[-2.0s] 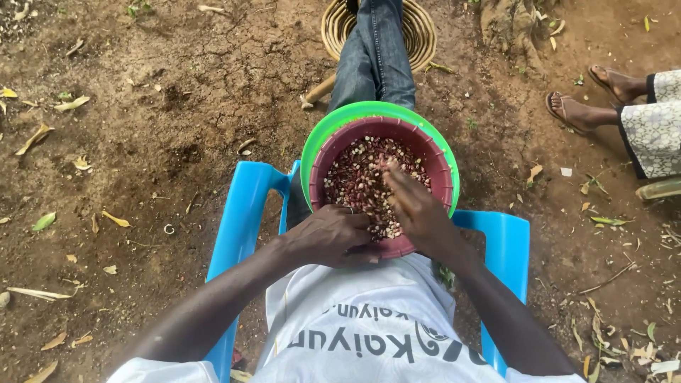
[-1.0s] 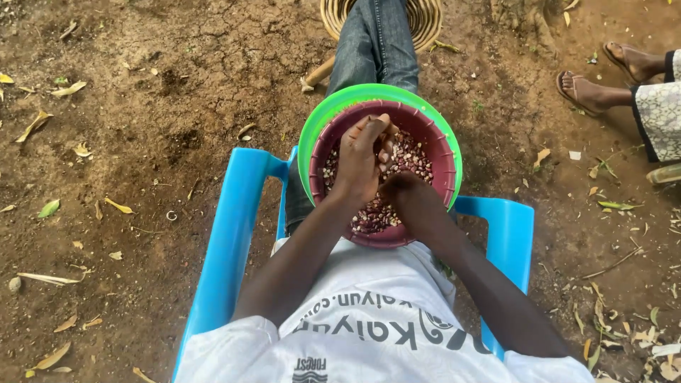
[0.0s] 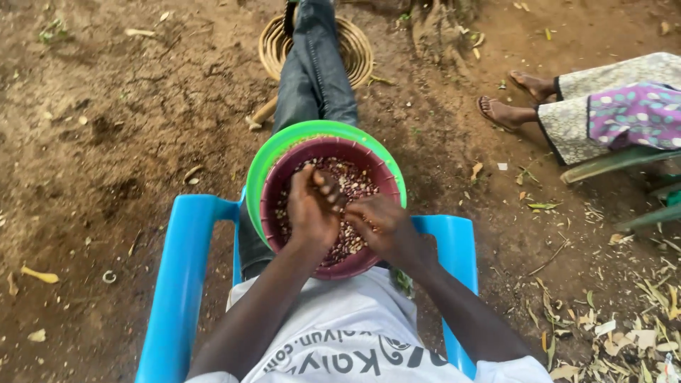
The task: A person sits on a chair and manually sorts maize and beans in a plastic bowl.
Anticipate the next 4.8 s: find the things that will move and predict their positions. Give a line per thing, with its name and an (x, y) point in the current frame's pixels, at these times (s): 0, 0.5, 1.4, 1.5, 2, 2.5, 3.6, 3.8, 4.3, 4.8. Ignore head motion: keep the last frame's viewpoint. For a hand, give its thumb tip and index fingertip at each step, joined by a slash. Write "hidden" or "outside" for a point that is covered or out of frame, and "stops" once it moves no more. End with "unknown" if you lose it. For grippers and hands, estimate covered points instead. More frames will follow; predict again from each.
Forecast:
left hand: (308, 164)/(317, 183) (300, 165)/(305, 184) (309, 166)/(312, 185) (309, 165)/(313, 185) (314, 166)/(315, 184) (314, 166)/(320, 181) (319, 170)/(317, 191) stops
right hand: (346, 219)/(345, 211) (355, 224)/(348, 220) (354, 241)/(355, 240) (350, 241)/(350, 243) (347, 246)/(354, 241) (348, 221)/(351, 214) (346, 256)/(347, 259) (344, 266)/(346, 267) (347, 267)/(339, 270) (344, 263)/(340, 263)

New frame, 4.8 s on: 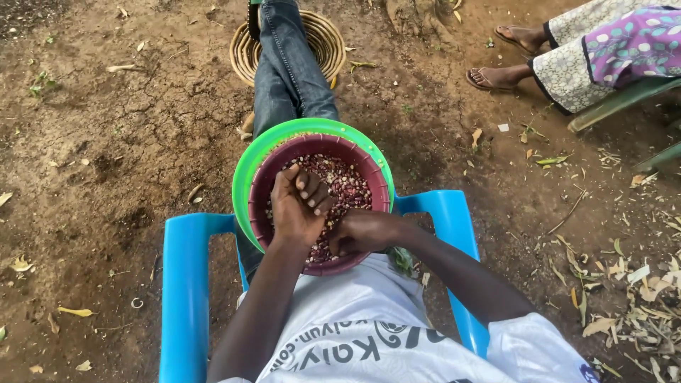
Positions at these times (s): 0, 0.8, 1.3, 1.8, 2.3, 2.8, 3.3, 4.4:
left hand: (297, 168)/(297, 189) (277, 170)/(287, 177) (285, 168)/(293, 176) (288, 169)/(297, 179) (287, 171)/(296, 181) (297, 171)/(301, 193) (295, 167)/(299, 195) (285, 168)/(286, 185)
right hand: (338, 256)/(335, 257) (333, 232)/(335, 226) (338, 230)/(339, 225) (338, 240)/(341, 242) (335, 235)/(331, 224) (331, 237)/(333, 226) (325, 232)/(324, 199) (333, 190)/(337, 196)

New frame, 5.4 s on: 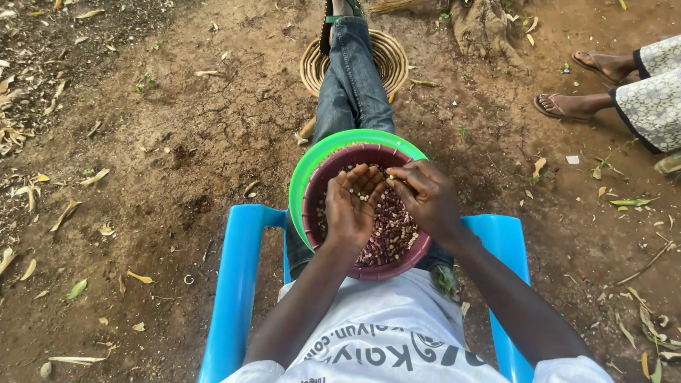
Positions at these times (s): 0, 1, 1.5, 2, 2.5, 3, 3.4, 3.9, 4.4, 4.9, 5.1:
handful of pale maize kernels: (362, 197) hidden hidden (360, 197) (361, 201) (360, 201) (360, 201) (359, 201) (371, 203) (375, 205) (383, 208)
left hand: (343, 173)/(363, 167) (340, 171)/(345, 187) (345, 174)/(347, 188) (345, 174)/(357, 181) (347, 177)/(356, 186) (353, 177)/(350, 198) (351, 176)/(349, 196) (347, 179)/(355, 184) (360, 179)/(381, 174) (362, 180)/(386, 178) (368, 180)/(393, 184)
right hand: (390, 181)/(386, 170) (400, 218)/(407, 234) (404, 220)/(411, 233) (397, 217)/(398, 211) (394, 196)/(391, 191) (402, 221)/(403, 231) (397, 222)/(395, 223) (394, 197)/(388, 189) (389, 194)/(382, 184) (395, 186)/(386, 175) (406, 174)/(403, 165)

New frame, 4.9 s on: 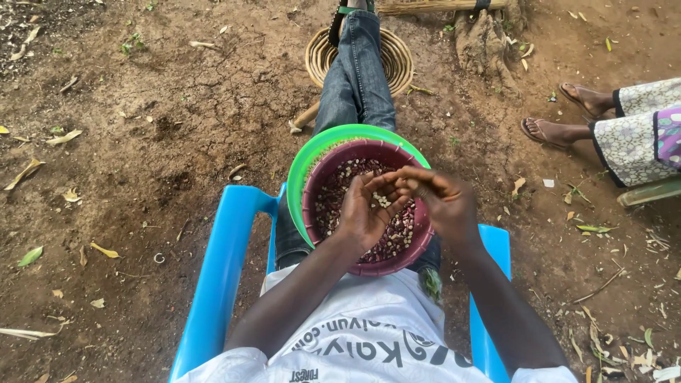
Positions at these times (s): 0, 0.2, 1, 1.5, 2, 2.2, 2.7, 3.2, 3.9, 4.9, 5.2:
handful of pale maize kernels: (380, 201) (388, 204) (384, 201) hidden hidden hidden (367, 192) hidden hidden hidden hidden
left hand: (370, 174)/(394, 176) (377, 175)/(400, 182) (370, 174)/(384, 180) (338, 167)/(340, 192) (350, 167)/(346, 189) (353, 166)/(349, 188) (358, 168)/(368, 175) (335, 159)/(336, 180) (348, 160)/(346, 180) (327, 157)/(325, 181) (336, 158)/(333, 182)
right hand: (408, 184)/(400, 171) (417, 173)/(414, 165) (418, 173)/(402, 165) (382, 210)/(379, 202) (378, 235)/(374, 228) (378, 232)/(374, 225) (402, 200)/(396, 195) (380, 220)/(376, 215) (373, 226)/(372, 220) (366, 233)/(366, 231) (372, 233)/(369, 230)

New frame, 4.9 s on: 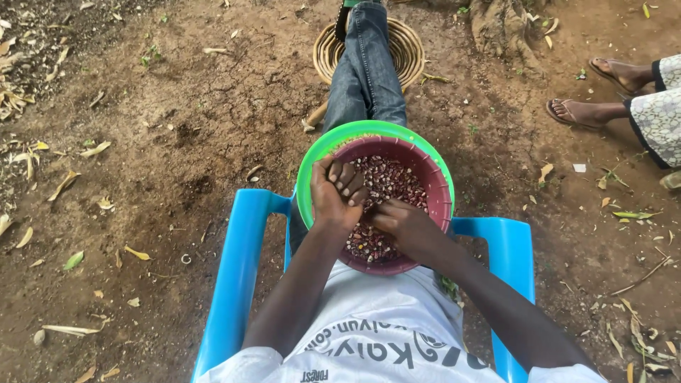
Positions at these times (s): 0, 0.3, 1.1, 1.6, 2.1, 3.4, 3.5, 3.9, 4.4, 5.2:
left hand: (332, 157)/(331, 180) (341, 157)/(339, 181) (354, 159)/(364, 169) (351, 160)/(349, 186) (350, 159)/(346, 183) (349, 159)/(345, 183) (350, 160)/(346, 182) (358, 162)/(352, 183) (368, 167)/(375, 175) (367, 167)/(363, 185)
right hand: (376, 231)/(376, 228) (384, 230)/(381, 226) (402, 185)/(402, 176) (404, 183)/(408, 169) (395, 218)/(393, 218) (389, 216)/(391, 209) (393, 215)/(395, 214) (398, 216)/(399, 217) (392, 190)/(394, 163) (421, 210)/(421, 218)

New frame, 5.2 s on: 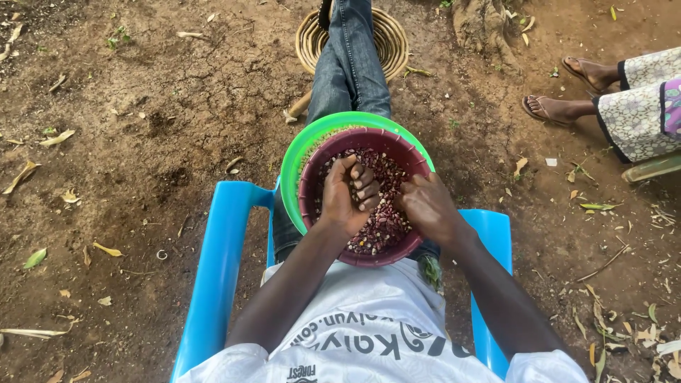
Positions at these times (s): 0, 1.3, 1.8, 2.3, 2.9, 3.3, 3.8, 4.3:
handful of pale maize kernels: hidden (375, 192) hidden hidden (356, 187) (359, 185) (375, 192) (378, 193)
left hand: (354, 159)/(351, 177) (363, 163)/(378, 168) (345, 156)/(339, 182) (353, 159)/(346, 181) (348, 157)/(355, 168) (351, 158)/(360, 167) (368, 166)/(386, 169) (368, 166)/(386, 169)
right hand: (407, 203)/(406, 211) (390, 186)/(382, 162) (411, 191)/(405, 193) (411, 202)/(411, 212) (397, 182)/(393, 175) (401, 169)/(399, 162) (391, 174)/(389, 165) (384, 182)/(379, 175)

